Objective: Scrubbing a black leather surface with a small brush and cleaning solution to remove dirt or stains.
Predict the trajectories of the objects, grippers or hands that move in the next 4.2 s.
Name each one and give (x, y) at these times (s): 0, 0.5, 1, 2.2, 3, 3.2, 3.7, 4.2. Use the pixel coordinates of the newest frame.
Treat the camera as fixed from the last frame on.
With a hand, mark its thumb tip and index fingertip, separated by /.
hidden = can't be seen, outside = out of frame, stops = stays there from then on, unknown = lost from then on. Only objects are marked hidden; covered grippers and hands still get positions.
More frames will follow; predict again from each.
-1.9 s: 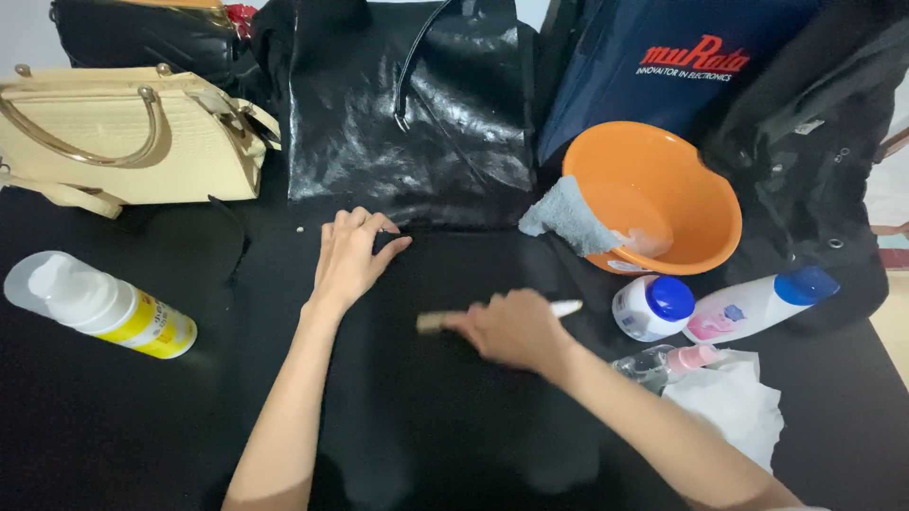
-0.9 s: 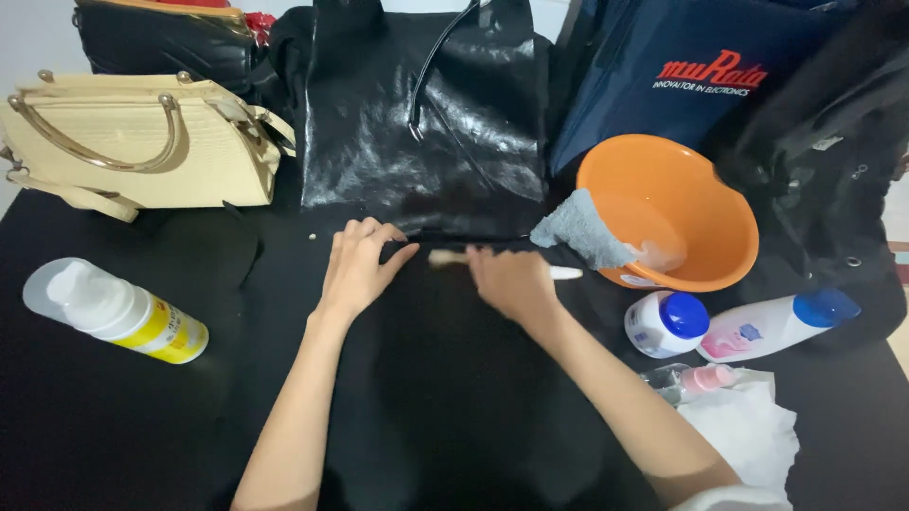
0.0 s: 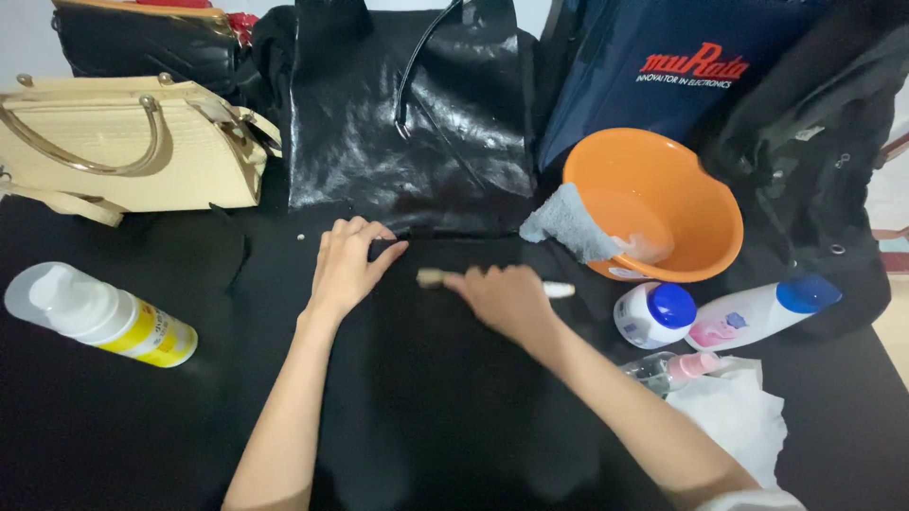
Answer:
toothbrush with white handle and tan head: (496, 284) (495, 353) (476, 360) (509, 265) (505, 292) (510, 287) (495, 277) (484, 271)
left hand: (403, 248)/(391, 248) (405, 250)/(392, 248) (404, 248)/(392, 244) (404, 248)/(391, 245) (406, 247)/(392, 245) (404, 248)/(393, 246) (404, 249)/(394, 246) (409, 248)/(411, 244)
right hand: (449, 284)/(480, 290) (447, 358)/(483, 351) (429, 360)/(467, 360) (462, 270)/(492, 276) (451, 286)/(488, 300) (485, 299)/(487, 279) (495, 285)/(483, 256) (482, 273)/(470, 267)

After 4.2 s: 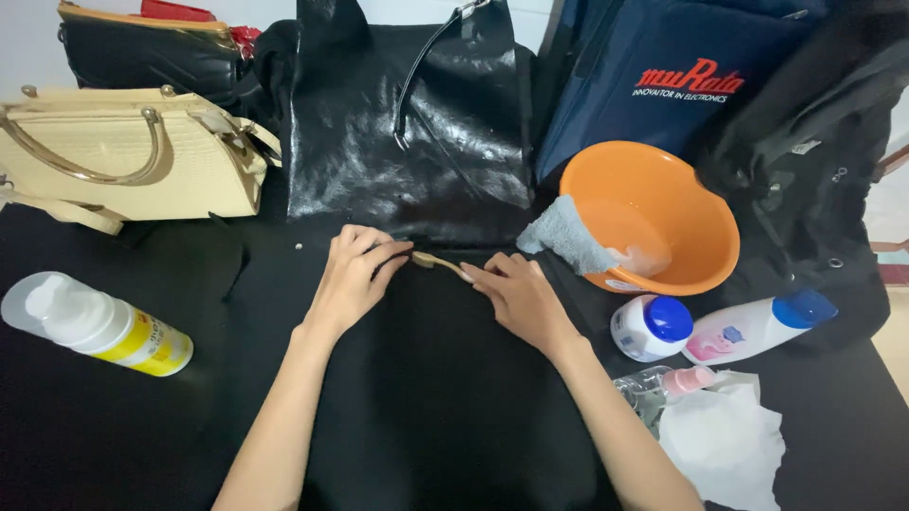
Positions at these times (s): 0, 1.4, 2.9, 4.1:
toothbrush with white handle and tan head: (480, 281) (489, 272) (486, 276) (485, 350)
left hand: (404, 258)/(407, 254) (382, 255)/(412, 269) (399, 259)/(401, 245) (400, 259)/(399, 255)
right hand: (478, 283)/(466, 277) (486, 276)/(463, 269) (519, 288)/(476, 281) (512, 343)/(481, 351)

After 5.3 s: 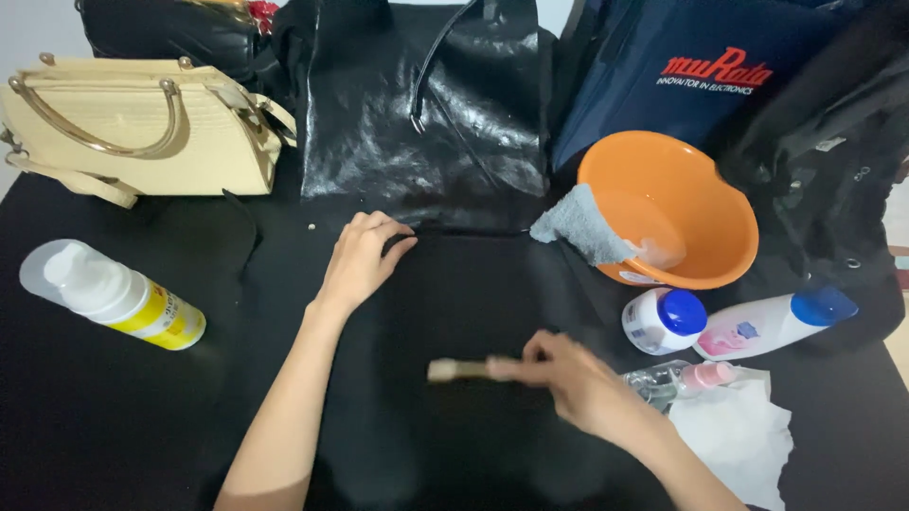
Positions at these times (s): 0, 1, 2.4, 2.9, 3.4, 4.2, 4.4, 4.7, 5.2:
toothbrush with white handle and tan head: (508, 369) (515, 459) (527, 387) (511, 454) (524, 442) (526, 345) (507, 426) (527, 399) (542, 347)
right hand: (556, 376)/(486, 361) (569, 445)/(492, 451) (578, 406)/(506, 396) (563, 439)/(494, 439) (566, 428)/(524, 439) (556, 365)/(520, 373) (539, 406)/(495, 414) (574, 388)/(523, 386) (584, 380)/(531, 354)

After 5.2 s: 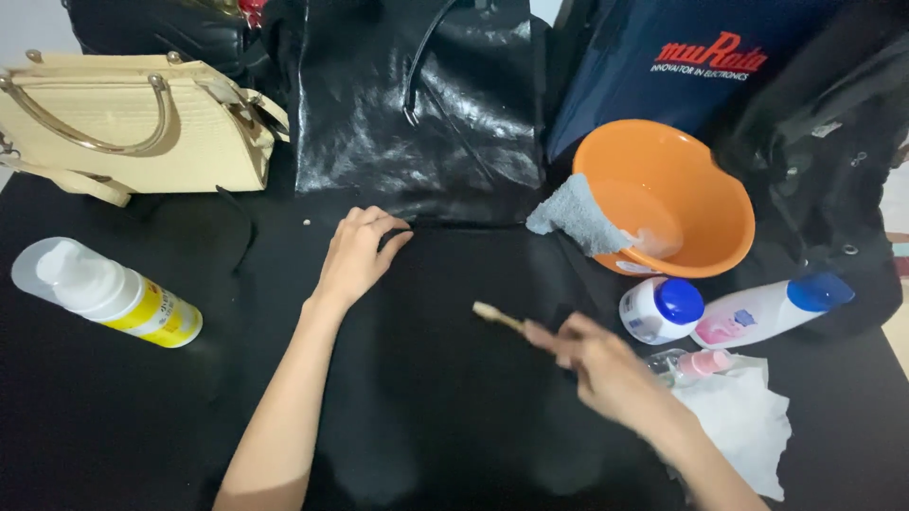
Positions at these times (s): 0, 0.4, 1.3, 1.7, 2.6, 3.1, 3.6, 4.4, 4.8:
toothbrush with white handle and tan head: (538, 336) (516, 374) (486, 283) (513, 288) (532, 297) (486, 300) (474, 302) (566, 301) (577, 312)
right hand: (580, 368)/(527, 344) (542, 408)/(498, 361) (491, 317)/(490, 264) (505, 320)/(510, 265) (526, 332)/(539, 276) (486, 342)/(496, 274) (484, 346)/(477, 285) (557, 336)/(568, 288) (570, 351)/(573, 298)

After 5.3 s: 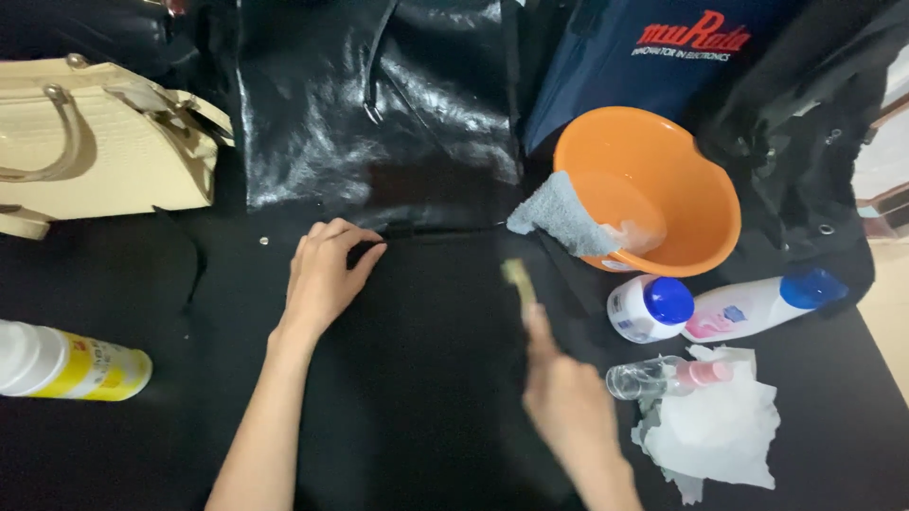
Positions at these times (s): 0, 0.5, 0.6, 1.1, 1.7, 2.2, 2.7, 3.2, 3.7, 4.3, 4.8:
toothbrush with white handle and tan head: (537, 324) (468, 324) (534, 316) (565, 333) (516, 351) (509, 366) (566, 347) (552, 311) (524, 306) (450, 304) (473, 303)
right hand: (543, 368)/(538, 303) (491, 370)/(475, 302) (537, 362)/(528, 297) (559, 381)/(556, 316) (525, 415)/(520, 333) (529, 419)/(515, 345) (551, 382)/(550, 331) (555, 352)/(546, 294) (525, 341)/(514, 283) (455, 346)/(452, 281) (483, 347)/(478, 278)

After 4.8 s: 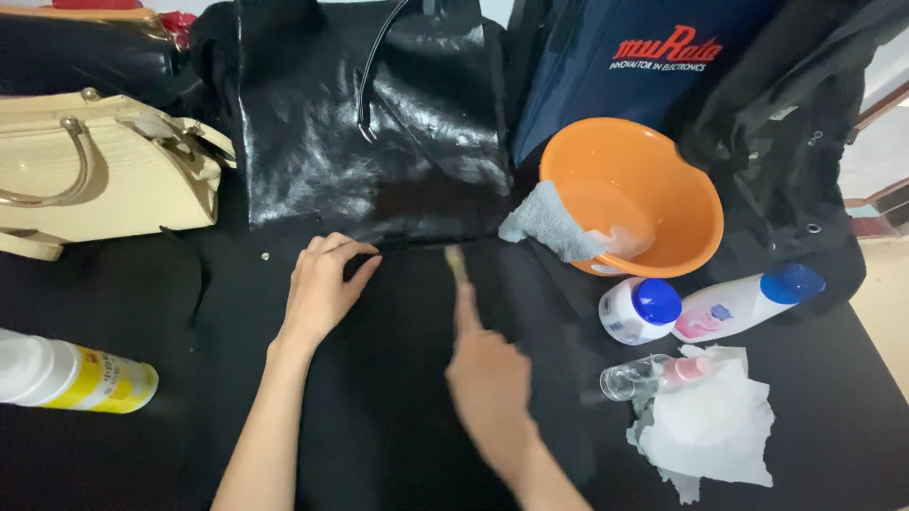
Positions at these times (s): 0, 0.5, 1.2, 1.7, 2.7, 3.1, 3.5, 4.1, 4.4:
toothbrush with white handle and tan head: (467, 309) (445, 313) (481, 304) (457, 316) (459, 315) (481, 311) (518, 307) (493, 313) (510, 310)
right hand: (478, 352)/(471, 285) (458, 349)/(444, 288) (480, 336)/(466, 283) (468, 357)/(459, 293) (477, 352)/(461, 292) (496, 349)/(482, 288) (523, 344)/(507, 289) (511, 346)/(497, 292) (515, 348)/(511, 288)

